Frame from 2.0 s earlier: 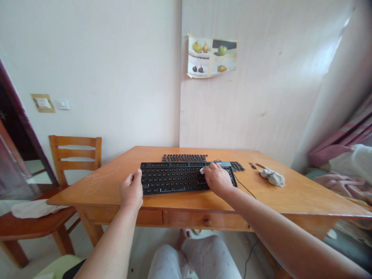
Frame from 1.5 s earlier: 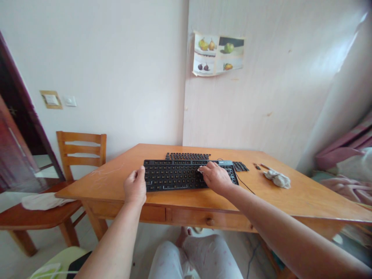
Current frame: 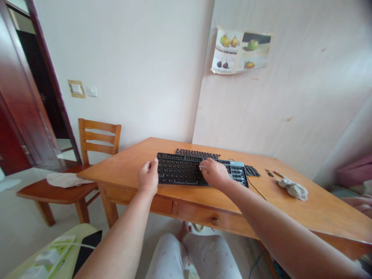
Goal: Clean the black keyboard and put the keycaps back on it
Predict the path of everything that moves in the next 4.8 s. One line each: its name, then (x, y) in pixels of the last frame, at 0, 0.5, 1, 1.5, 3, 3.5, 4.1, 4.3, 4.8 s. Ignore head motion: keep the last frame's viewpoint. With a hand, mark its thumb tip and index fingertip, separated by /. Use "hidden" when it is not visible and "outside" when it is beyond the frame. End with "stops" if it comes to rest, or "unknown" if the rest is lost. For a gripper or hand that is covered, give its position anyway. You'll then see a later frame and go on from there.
small white wipe: (201, 166) (192, 167) (179, 165) (161, 164) (209, 168) (219, 169) (209, 172) (200, 171) (201, 171)
right hand: (202, 166)/(202, 169) (193, 167)/(194, 169) (180, 164)/(180, 167) (161, 163)/(164, 168) (213, 169)/(212, 172) (224, 172)/(219, 169) (212, 172)/(210, 173) (203, 172)/(201, 173) (204, 171)/(204, 174)

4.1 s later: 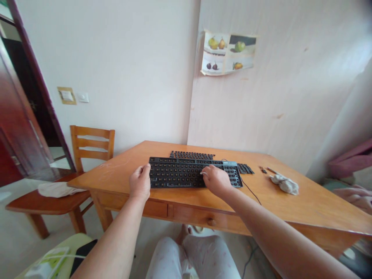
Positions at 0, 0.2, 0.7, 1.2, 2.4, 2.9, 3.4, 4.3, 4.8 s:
small white wipe: (203, 173) (193, 173) (195, 173) (171, 172) (152, 172) (172, 172) (197, 172) (213, 175) (203, 176)
right hand: (205, 173)/(204, 174) (196, 174)/(195, 175) (197, 173)/(198, 175) (173, 173)/(175, 176) (153, 174)/(155, 177) (174, 174)/(176, 177) (199, 173)/(200, 176) (213, 175)/(213, 179) (205, 178)/(204, 180)

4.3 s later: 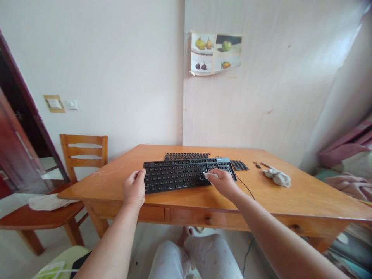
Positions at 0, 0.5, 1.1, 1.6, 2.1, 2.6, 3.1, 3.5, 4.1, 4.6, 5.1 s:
small white wipe: (208, 174) (198, 177) (163, 182) (174, 179) (184, 177) (203, 176) (212, 178) (209, 178) (202, 179) (173, 185) (153, 188)
right hand: (208, 175)/(208, 179) (200, 178)/(199, 180) (166, 183)/(168, 186) (149, 187)/(151, 188) (188, 180)/(187, 183) (206, 177)/(204, 177) (214, 180)/(214, 181) (212, 181)/(211, 181) (203, 181)/(202, 182) (176, 186)/(176, 189) (155, 191)/(156, 193)

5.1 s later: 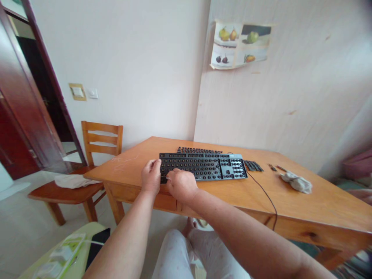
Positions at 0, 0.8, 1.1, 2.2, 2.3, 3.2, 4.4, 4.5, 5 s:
small white wipe: (168, 177) (206, 179) (213, 182) (223, 167) (223, 167) (217, 160) (170, 165) (165, 165) (165, 166)
right hand: (170, 180)/(171, 183) (204, 175)/(203, 179) (211, 176)/(210, 178) (222, 172)/(221, 167) (223, 173)/(221, 167) (217, 161)/(217, 162) (173, 164)/(171, 165) (168, 165)/(167, 166) (168, 166)/(167, 166)

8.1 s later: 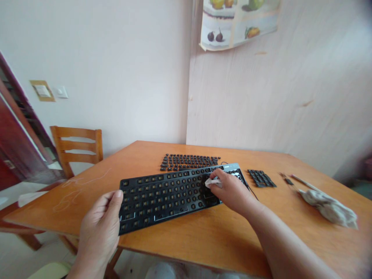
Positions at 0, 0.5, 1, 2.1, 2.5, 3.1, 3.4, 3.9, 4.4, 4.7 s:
small white wipe: (212, 183) (212, 182) (210, 187) (190, 193) (162, 201) (129, 208) (127, 210) (154, 201) (200, 190) (209, 186)
right hand: (213, 185)/(212, 181) (212, 184)/(213, 187) (216, 189)/(209, 186) (196, 195)/(188, 192) (169, 203)/(161, 201) (137, 208)/(131, 210) (132, 209)/(128, 210) (163, 204)/(154, 204) (206, 193)/(197, 190) (214, 191)/(205, 188)

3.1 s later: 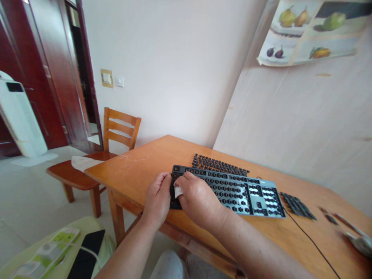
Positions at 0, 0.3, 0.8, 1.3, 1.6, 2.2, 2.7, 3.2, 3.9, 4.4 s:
small white wipe: (178, 190) (176, 191) (196, 191) (236, 194) (244, 194) (256, 192) (253, 199) (249, 201) (249, 200) (250, 198)
right hand: (184, 192)/(179, 192) (181, 192)/(176, 191) (205, 196)/(196, 194) (243, 200)/(232, 194) (250, 200)/(240, 194) (255, 194)/(251, 193) (260, 205)/(250, 200) (255, 206)/(246, 201) (255, 205)/(247, 201) (251, 197)/(255, 207)

